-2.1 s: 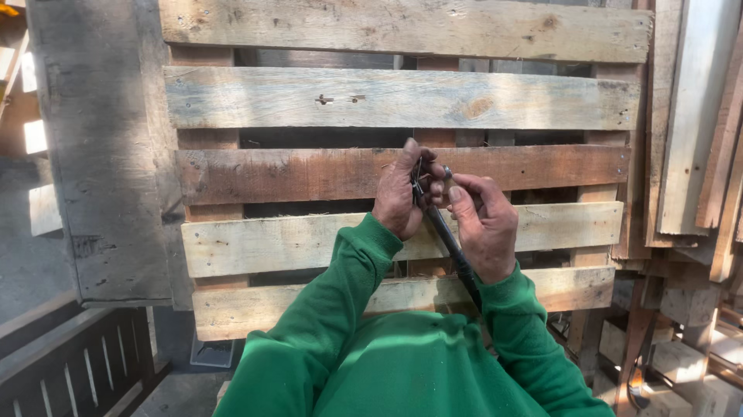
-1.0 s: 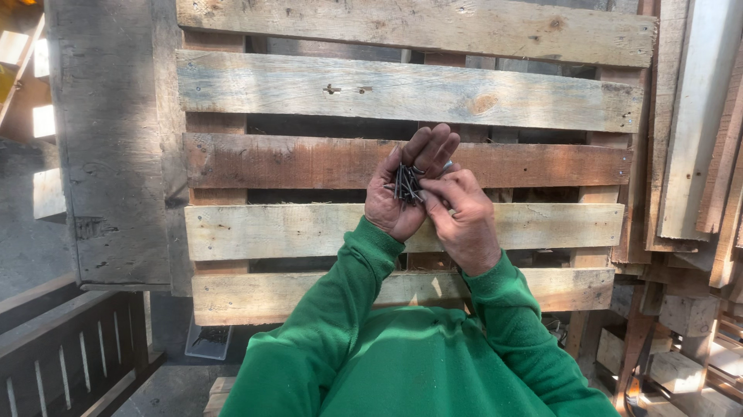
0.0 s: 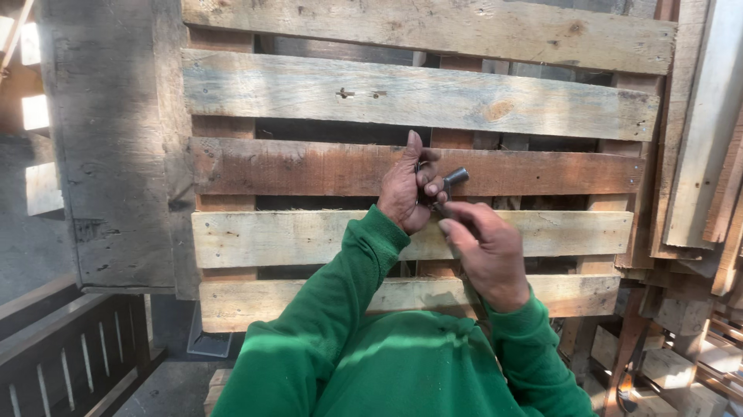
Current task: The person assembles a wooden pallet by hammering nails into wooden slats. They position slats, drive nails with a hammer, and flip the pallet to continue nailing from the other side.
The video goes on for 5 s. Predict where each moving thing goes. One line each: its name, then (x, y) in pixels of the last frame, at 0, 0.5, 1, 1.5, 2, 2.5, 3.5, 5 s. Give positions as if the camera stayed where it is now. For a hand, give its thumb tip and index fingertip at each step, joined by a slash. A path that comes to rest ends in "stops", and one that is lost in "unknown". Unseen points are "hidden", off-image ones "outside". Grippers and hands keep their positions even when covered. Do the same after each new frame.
black-handled claw hammer: (450, 237) (455, 232) (446, 211) (439, 183) (497, 52) (464, 11) (406, 35) outside
bunch of dark nails: (421, 183) (421, 179) (421, 173) hidden hidden hidden hidden outside
steel nail: hidden (467, 160) (446, 130) outside outside outside outside outside
left hand: (407, 132)/(432, 156) (420, 130)/(435, 150) (430, 139)/(433, 144) outside outside outside outside outside
right hand: (445, 223)/(443, 207) (463, 175)/(462, 161) (440, 161)/(439, 154) (435, 222)/(438, 203) (486, 100)/(476, 107) (456, 77)/(452, 88) (423, 64)/(417, 72) (427, 27)/(425, 49)

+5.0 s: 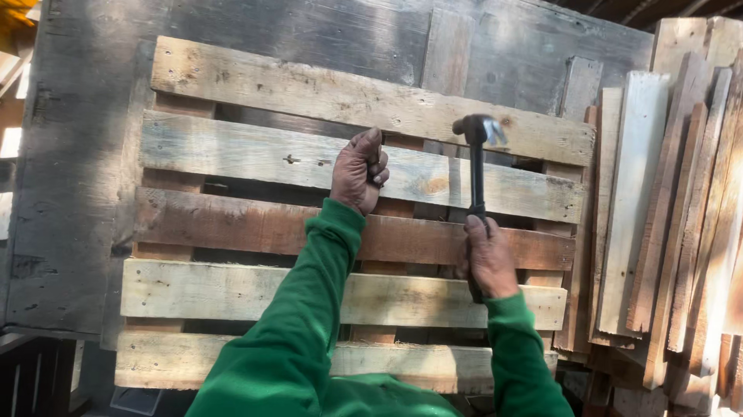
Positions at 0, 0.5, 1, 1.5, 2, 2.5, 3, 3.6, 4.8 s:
black-handled claw hammer: (477, 191) (478, 259) (517, 243) (593, 257) (619, 283) (633, 244) (511, 237) (498, 253) (487, 235)
bunch of dark nails: (373, 171) (388, 168) (402, 165) (416, 162) hidden hidden hidden hidden (394, 195)
steel nail: hidden (455, 159) (466, 174) (459, 186) (459, 186) hidden hidden hidden hidden
left hand: (372, 132)/(368, 148) (455, 166)/(453, 162) (461, 169)/(462, 160) (423, 143)/(415, 141) (423, 143)/(423, 136) (438, 155)/(435, 140) (432, 161)/(426, 156) (438, 196)/(436, 189) (394, 176)/(397, 171)
right hand: (470, 221)/(465, 234) (471, 295)/(463, 301) (505, 285)/(494, 289) (567, 299)/(548, 294) (634, 298)/(593, 283) (609, 284)/(577, 273) (504, 291)/(497, 296) (486, 307)/(478, 307) (483, 262)/(479, 270)

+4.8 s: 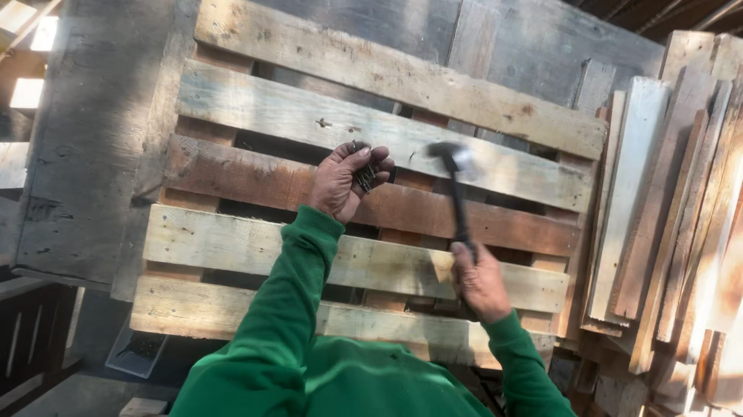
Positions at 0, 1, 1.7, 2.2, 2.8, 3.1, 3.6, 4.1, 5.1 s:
black-handled claw hammer: (460, 214) (441, 211) (498, 204) (468, 235) (672, 341) (560, 220) (590, 212) (514, 210) (485, 267)
bunch of dark nails: (365, 176) (334, 168) (340, 175) hidden hidden hidden hidden hidden hidden
steel nail: hidden hidden (336, 153) (382, 171) (509, 180) stops
left hand: (364, 156)/(367, 151) (359, 163)/(352, 156) (363, 170)/(362, 164) (393, 181)/(392, 174) (369, 155)/(373, 148) (358, 157)/(353, 146) (356, 148)/(354, 146) (359, 147)/(352, 144) (431, 182)/(431, 177)
right hand: (456, 241)/(452, 250) (446, 238)/(447, 248) (490, 267)/(483, 265) (467, 290)/(459, 289) (641, 364)/(595, 304) (542, 291)/(518, 283) (551, 285)/(529, 282) (500, 273)/(486, 270) (477, 306)/(467, 314)

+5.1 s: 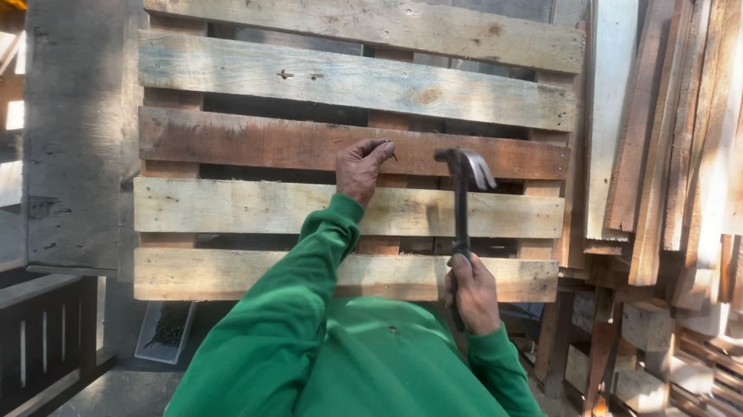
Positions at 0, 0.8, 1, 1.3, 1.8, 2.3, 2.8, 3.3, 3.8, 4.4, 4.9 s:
black-handled claw hammer: (461, 220) (451, 202) (560, 163) (473, 175) (462, 164) (453, 169) (462, 178) (464, 163) (465, 172) (481, 191) (491, 189)
bunch of dark nails: hidden hidden (367, 139) (361, 156) (368, 170) (366, 186) (361, 183) (356, 171) (356, 171) hidden hidden
steel nail: (392, 152) (414, 151) (417, 141) stops
steel nail: hidden hidden hidden hidden hidden hidden hidden (372, 155) (374, 156) (400, 155) (411, 156)
left hand: (391, 148)/(391, 143) (408, 152)/(407, 144) (384, 139)/(382, 131) (349, 141)/(354, 136) (360, 148)/(357, 150) (360, 153)/(360, 158) (363, 161)/(365, 161) (375, 164)/(373, 162) (377, 166)/(372, 164) (402, 159)/(395, 155) (411, 162)/(406, 159)
right hand: (459, 260)/(453, 270) (467, 235)/(466, 246) (548, 242)/(520, 227) (487, 206)/(484, 220) (481, 186)/(479, 198) (482, 176)/(475, 185) (480, 189)/(482, 190) (487, 182)/(486, 193) (489, 193)/(483, 195) (491, 228)/(482, 234) (495, 236)/(484, 236)

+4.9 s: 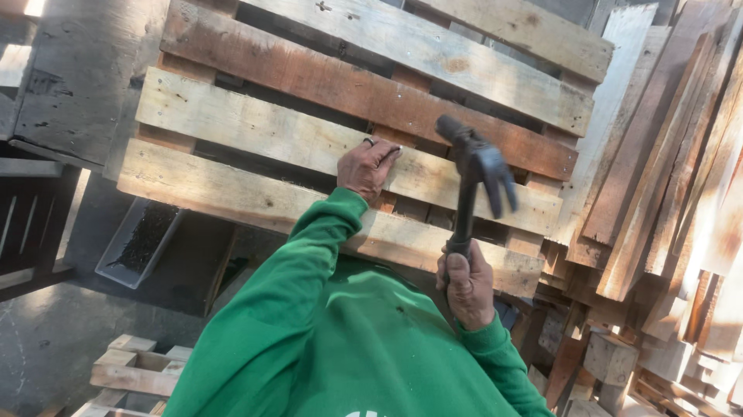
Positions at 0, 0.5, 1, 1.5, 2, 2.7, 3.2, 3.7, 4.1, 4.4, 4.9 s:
black-handled claw hammer: (466, 208) (634, 295) (646, 299) (684, 283) (718, 235) (457, 215) (456, 237) (434, 236) (550, 346) (570, 329) (583, 271)
steel nail: (398, 148) (491, 172) stops
steel nail: hidden hidden hidden hidden hidden hidden (392, 140) (423, 162) (423, 181) (423, 181) hidden
left hand: (399, 156)/(396, 150) (351, 120)/(355, 118) (347, 121)/(349, 120) (338, 124)/(341, 120) (343, 119)/(343, 120) (365, 128)/(364, 132) (399, 146)/(399, 143) (421, 172)/(424, 163) (400, 136)/(402, 132) (393, 130)/(394, 129) (386, 127)/(385, 126)
right hand: (452, 256)/(444, 252) (501, 268)/(484, 254) (539, 250)/(519, 235) (600, 287)/(547, 233) (591, 269)/(565, 257) (456, 241)/(446, 250) (445, 263)/(439, 272) (420, 275)/(415, 283) (482, 319)/(471, 298) (550, 341)/(526, 323) (554, 323)/(532, 309)

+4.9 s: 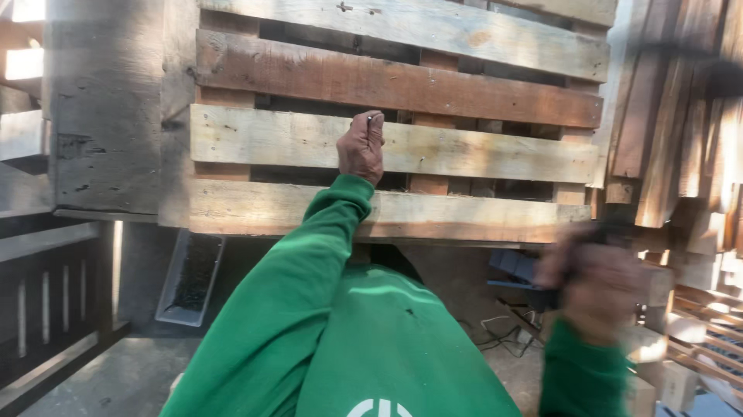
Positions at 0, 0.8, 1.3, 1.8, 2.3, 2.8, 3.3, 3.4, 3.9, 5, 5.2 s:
black-handled claw hammer: (621, 197) (617, 288) (485, 228) (540, 260) (543, 269) (529, 261) (542, 274) (581, 263) (550, 258) (527, 280) (507, 271)
steel nail: (369, 125) (379, 123) (417, 159) (456, 195) (484, 191) (489, 203) (489, 227) (489, 227) (489, 227) hidden hidden
left hand: (381, 119)/(378, 118) (383, 122)/(379, 105) (391, 122)/(398, 120) (447, 185)/(455, 190) (480, 191)/(479, 182) (489, 206)/(493, 196) (426, 173)/(416, 157) (426, 174)/(416, 161) (429, 175)/(419, 162) (435, 181)/(428, 169) (411, 174)/(407, 165)
right hand: (608, 255)/(581, 248) (495, 249)/(483, 252) (469, 259)/(464, 261) (525, 294)/(513, 291) (542, 302)/(534, 307) (536, 304)/(531, 307) (562, 303)/(557, 304) (593, 308)/(578, 304) (562, 296)/(551, 301) (531, 316)/(524, 321) (502, 302)/(498, 301)

